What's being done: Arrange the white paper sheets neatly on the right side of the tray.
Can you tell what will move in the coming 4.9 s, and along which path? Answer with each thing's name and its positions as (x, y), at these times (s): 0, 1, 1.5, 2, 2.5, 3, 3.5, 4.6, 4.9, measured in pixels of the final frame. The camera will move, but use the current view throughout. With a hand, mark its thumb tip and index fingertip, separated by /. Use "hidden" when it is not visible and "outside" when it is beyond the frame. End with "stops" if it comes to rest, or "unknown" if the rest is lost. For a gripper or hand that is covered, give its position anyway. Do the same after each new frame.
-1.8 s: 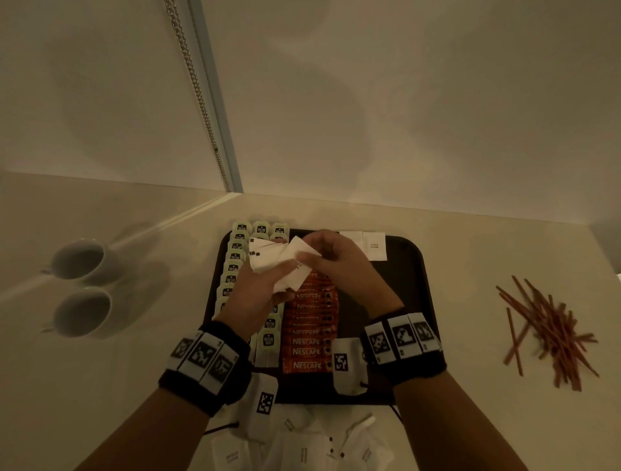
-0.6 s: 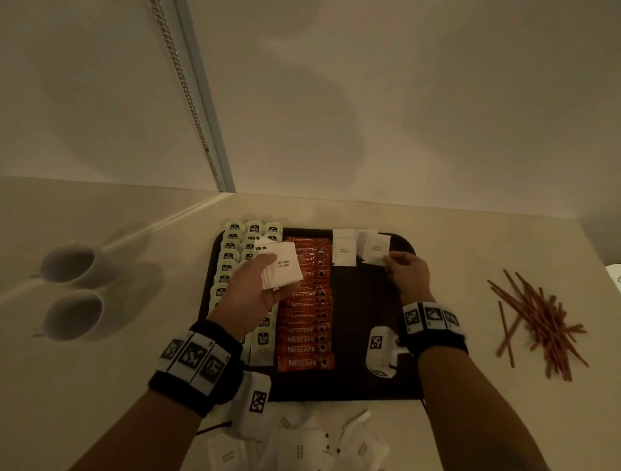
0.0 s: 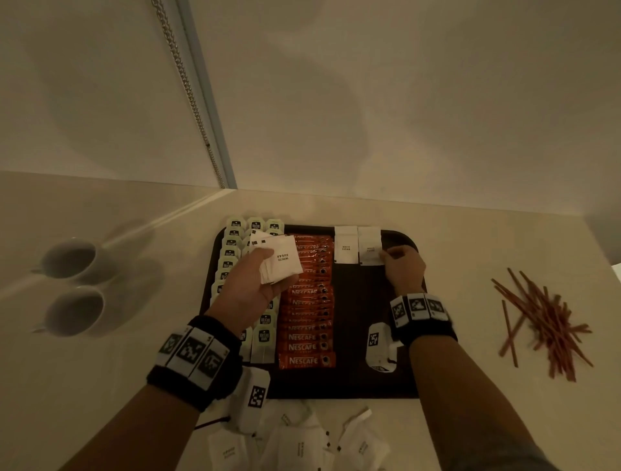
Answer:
stack of white sugar packets: (275, 257) (263, 245) (262, 245) (267, 245) (273, 247) (263, 243) (266, 243) (277, 247) hidden
white sugar packet: (282, 257) (307, 253) (351, 261) (345, 258) (345, 259) stops
white sugar packet: hidden hidden (268, 244) (274, 244) (295, 247) (302, 249) (378, 252) hidden hidden
white sugar packet: hidden hidden hidden hidden hidden hidden hidden (298, 250) (289, 226)
left hand: (272, 250)/(278, 243) (278, 239)/(278, 229) (263, 243)/(264, 229) (269, 248)/(265, 232) (290, 250)/(288, 238) (285, 243)/(277, 231) (268, 240)/(278, 227) (288, 245)/(290, 236) (288, 244)/(278, 226)
right hand: (383, 250)/(387, 251) (325, 253)/(321, 251) (363, 264)/(364, 259) (357, 260)/(363, 259) (298, 221)/(296, 225) (312, 242)/(309, 243) (391, 257)/(389, 256) (303, 225)/(305, 225) (307, 228)/(311, 229)

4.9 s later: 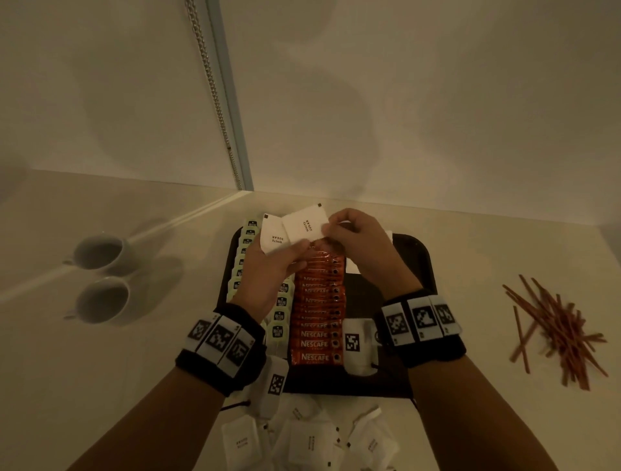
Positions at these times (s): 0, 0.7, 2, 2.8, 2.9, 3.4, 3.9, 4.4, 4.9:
white sugar packet: (307, 224) (358, 232) (358, 270) stops
white sugar packet: (275, 235) (271, 233) (306, 237) (369, 252) (388, 262) (386, 268) stops
left hand: (304, 242)/(295, 225) (270, 229)/(283, 217) (303, 250)/(306, 235) (290, 242)/(299, 236) (271, 258)/(285, 254) (192, 337)/(208, 334) (139, 377)/(157, 374) (100, 454)/(119, 450) outside
right hand: (323, 227)/(327, 228) (372, 241)/(371, 241) (345, 224)/(342, 225) (380, 261)/(377, 260) (399, 268)/(396, 266) (396, 273)/(398, 272) (367, 322)/(367, 308) outside/(344, 434) outside/(360, 432)

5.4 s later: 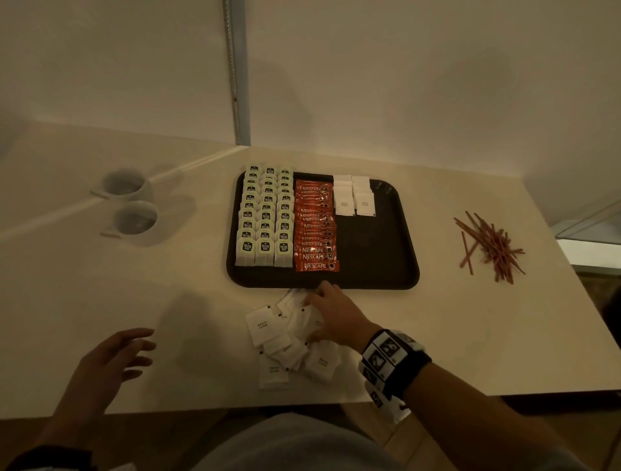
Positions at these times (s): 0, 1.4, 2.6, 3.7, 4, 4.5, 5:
bunch of white sugar packets: (309, 322) (335, 159) (303, 183) (285, 184) (285, 184) (286, 181) (285, 176)
white sugar packet: hidden hidden (321, 172) (345, 211) (345, 211) (346, 208) (347, 206)
white sugar packet: hidden hidden hidden (290, 185) (291, 186) (309, 186) (319, 179)
left hand: (138, 343)/(155, 337) (312, 192)/(320, 179) (318, 177)/(318, 169) (286, 181)/(292, 172) (286, 183)/(290, 174) (299, 181)/(295, 168) (307, 176)/(299, 158)
right hand: (305, 338)/(304, 300) (331, 150)/(338, 145) (335, 178)/(336, 167) (353, 211)/(358, 208) (354, 211)/(358, 210) (310, 168)/(309, 167) (323, 178)/(323, 175)

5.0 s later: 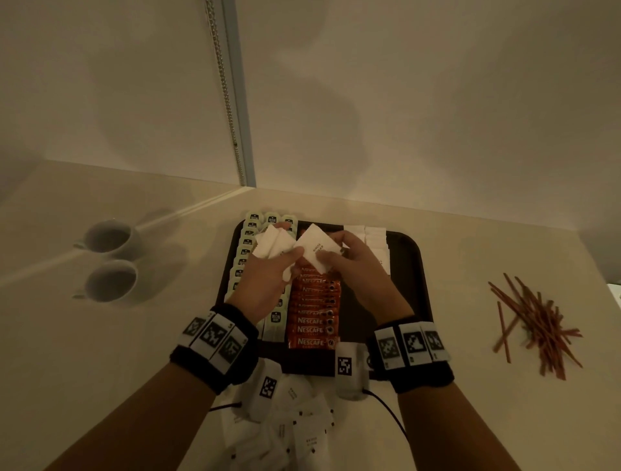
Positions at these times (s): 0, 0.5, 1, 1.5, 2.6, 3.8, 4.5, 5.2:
bunch of white sugar packets: (275, 247) (284, 253) (282, 252) (281, 249) (268, 256) (266, 253) (270, 259) (286, 260)
white sugar packet: (317, 248) (371, 263) (380, 271) hidden (379, 264) hidden hidden hidden
white sugar packet: hidden hidden (293, 254) (301, 252) (360, 280) hidden (353, 278) hidden
white sugar packet: hidden hidden hidden hidden hidden (319, 248) (380, 279) hidden
white sugar packet: hidden hidden hidden hidden hidden hidden (271, 257) (294, 254)
left hand: (301, 248)/(294, 225) (286, 248)/(296, 227) (286, 249)/(284, 232) (293, 253)/(292, 230) (274, 252)/(277, 240) (264, 236)/(279, 234) (262, 247)/(279, 240) (287, 253)/(293, 245)
right hand: (320, 251)/(321, 245) (377, 269)/(374, 263) (389, 273)/(390, 273) (353, 240)/(354, 241) (369, 286)/(372, 279) (330, 254)/(323, 251) (388, 284)/(389, 282) (326, 249)/(328, 256)

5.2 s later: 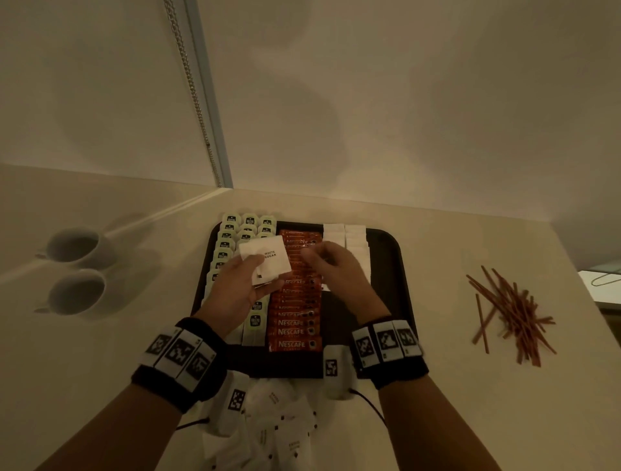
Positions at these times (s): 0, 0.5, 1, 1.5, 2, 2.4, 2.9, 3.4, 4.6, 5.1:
white sugar packet: (270, 256) (333, 262) (337, 286) (335, 282) stops
white sugar packet: hidden (247, 263) (240, 260) (244, 259) (267, 255) (362, 269) (360, 283) (360, 284) (353, 299) (353, 299)
handful of white sugar packets: hidden hidden hidden hidden hidden hidden hidden hidden (306, 417) (352, 391)
left hand: (262, 255)/(268, 247) (242, 250)/(255, 245) (235, 250)/(247, 244) (236, 250)/(253, 242) (264, 253)/(274, 244) (209, 284)/(221, 281) (142, 336)/(155, 330) (93, 369)/(109, 366) outside (57, 429)/(71, 425)
right hand: (303, 250)/(305, 257) (338, 267)/(336, 264) (348, 289)/(349, 284) (343, 285)/(348, 285) (275, 259)/(280, 260) (372, 271)/(369, 268) (371, 285)/(373, 283) (372, 279)/(375, 286) (303, 443)/(295, 396) (349, 402)/(345, 371)

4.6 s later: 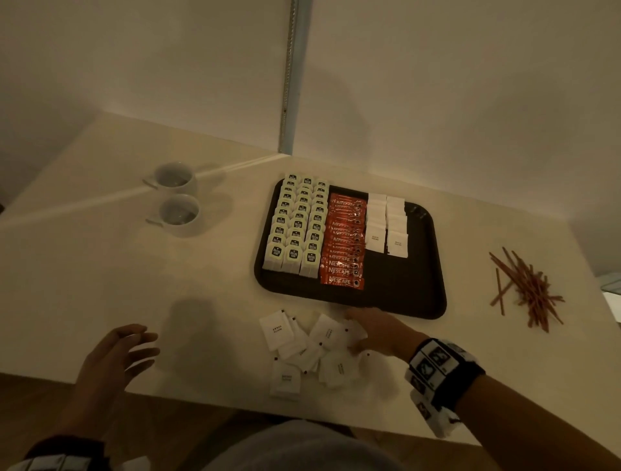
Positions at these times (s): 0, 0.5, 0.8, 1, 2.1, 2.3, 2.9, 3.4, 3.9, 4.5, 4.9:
handful of white sugar packets: (351, 333) (396, 310) (368, 240) (346, 221) (334, 211) (335, 206) (323, 197) (317, 198) (314, 202) stops
white sugar packet: hidden hidden hidden hidden (342, 221) (347, 212) (355, 209) (384, 248) (373, 246) stops
white sugar packet: hidden hidden hidden hidden hidden hidden hidden (325, 199) (323, 203) (362, 207) (398, 253)
left hand: (132, 337)/(147, 332) (181, 293)/(193, 291) (321, 233)/(317, 225) (345, 198)/(358, 201) (349, 197)/(349, 203) (341, 205)/(347, 198) (340, 195)/(334, 184) (320, 193)/(319, 183) (316, 197)/(314, 187) (322, 197)/(333, 191) (318, 197)/(333, 196)
right hand: (349, 351)/(341, 319) (395, 315)/(389, 296) (368, 241)/(366, 226) (346, 221)/(348, 199) (353, 212)/(359, 208) (360, 207)/(365, 204) (368, 207)/(366, 208) (391, 253)/(392, 250) (383, 247)/(386, 248) (368, 209)/(366, 209) (405, 254)/(406, 253)

